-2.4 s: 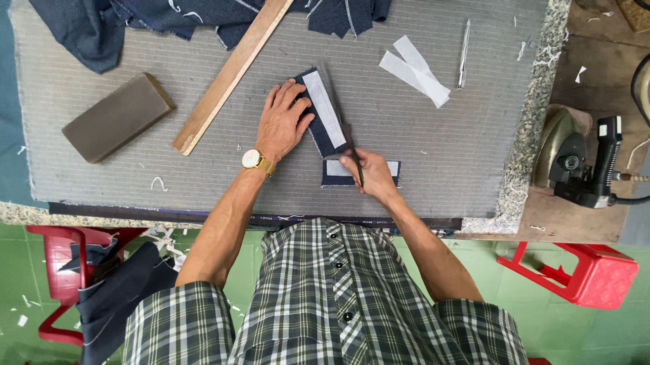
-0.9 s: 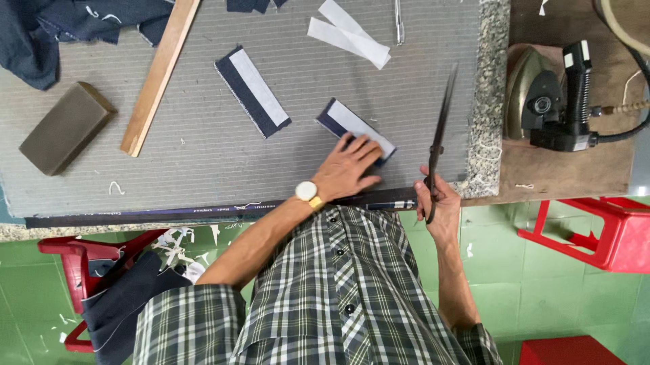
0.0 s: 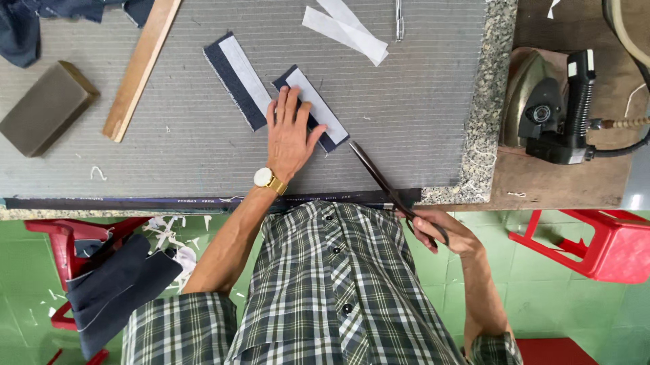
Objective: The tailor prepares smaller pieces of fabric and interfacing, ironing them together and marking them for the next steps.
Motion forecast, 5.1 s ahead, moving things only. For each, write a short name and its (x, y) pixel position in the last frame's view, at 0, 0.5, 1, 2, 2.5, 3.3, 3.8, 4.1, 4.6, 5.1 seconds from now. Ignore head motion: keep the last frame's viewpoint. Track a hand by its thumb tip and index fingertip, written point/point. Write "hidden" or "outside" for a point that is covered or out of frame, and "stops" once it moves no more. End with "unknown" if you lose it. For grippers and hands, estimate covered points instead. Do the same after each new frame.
large dark tailor's scissors: (394, 197) (372, 167) (374, 166) (369, 161) (364, 155) (355, 143) (350, 137) (348, 133) (443, 113) (449, 70)
navy fabric rectangle with white interfacing: (312, 108) (312, 107) (311, 107) (309, 108) (306, 107) (304, 109) (303, 110) (303, 112) (284, 93) (290, 114)
left hand: (329, 128)/(311, 105) (331, 133)/(314, 112) (332, 133)/(314, 112) (331, 134)/(312, 113) (331, 135)/(311, 114) (330, 135)/(310, 114) (330, 135)/(310, 115) (330, 135)/(311, 115) (345, 119)/(330, 91) (280, 99)/(264, 105)
right hand: (414, 220)/(398, 216) (383, 197)/(379, 189) (381, 198)/(380, 189) (375, 192)/(375, 184) (366, 183)/(367, 175) (356, 170)/(359, 166) (351, 166)/(356, 162) (352, 163)/(354, 157) (420, 149)/(426, 138) (428, 106)/(439, 105)

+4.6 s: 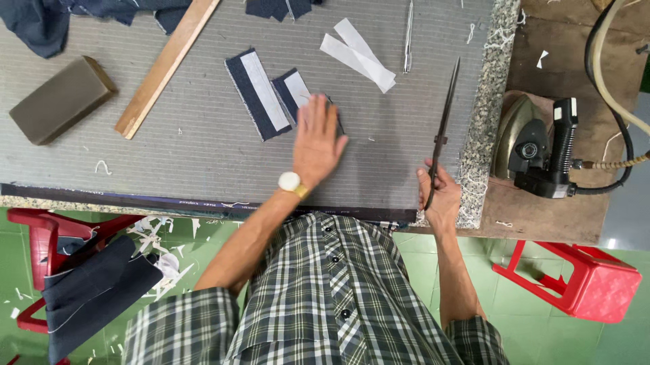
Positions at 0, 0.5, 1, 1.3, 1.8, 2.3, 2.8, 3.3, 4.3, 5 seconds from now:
large dark tailor's scissors: (440, 140) (446, 103) (434, 92) (429, 95) stops
navy fabric rectangle with white interfacing: (258, 94) (258, 94) (260, 96) (293, 88) (306, 119) (315, 131) (339, 153) (439, 166) hidden hidden
navy fabric rectangle with white interfacing: (303, 106) (306, 125) (306, 125) (306, 125) (303, 120) (319, 133) (352, 154) (473, 171) hidden hidden
left hand: (350, 137)/(338, 110) (291, 114)/(274, 118) (260, 96)/(252, 103) (286, 98)/(281, 104) (305, 132)/(291, 120) (309, 130)/(303, 124) (328, 155)/(324, 148) (324, 148)/(322, 146) (271, 87)/(267, 81) (275, 56)/(274, 37)
right hand: (418, 171)/(424, 162) (426, 133)/(435, 133) (418, 127)/(430, 109) (387, 133)/(391, 120) (313, 129)/(322, 105) (311, 136)/(311, 127) (339, 146)/(338, 138) (431, 170)/(439, 159) (586, 183)/(598, 175) (331, 88)/(337, 69)

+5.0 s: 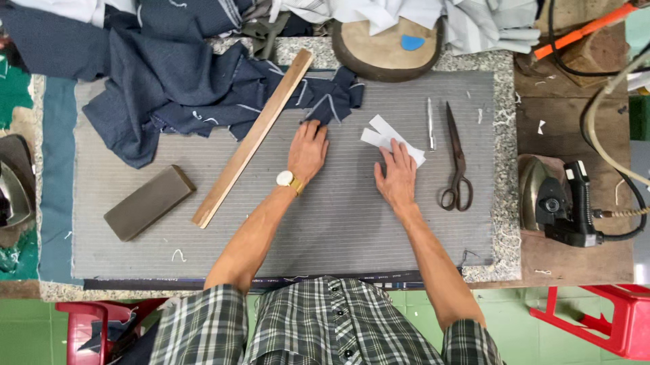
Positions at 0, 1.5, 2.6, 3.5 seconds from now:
long wooden ruler: (254, 138) (253, 126) (181, 110) (182, 110)
dark rectangular weight block: (149, 203) (129, 201) (65, 165) (65, 165)
crossed white interfacing strips: (393, 142) (393, 142) (400, 136) (423, 122)
small curved navy fabric piece: (327, 105) (307, 141) (345, 121) (345, 121)
large crumpled navy fabric: (168, 91) (168, 91) (157, 77) (149, 76)
left hand: (327, 142)/(326, 128) (219, 183)/(203, 165) (221, 139)/(209, 121) (262, 149)/(255, 131)
right hand: (378, 164)/(381, 148) (309, 152)/(309, 142) (373, 144)/(383, 124) (426, 141)/(440, 128)

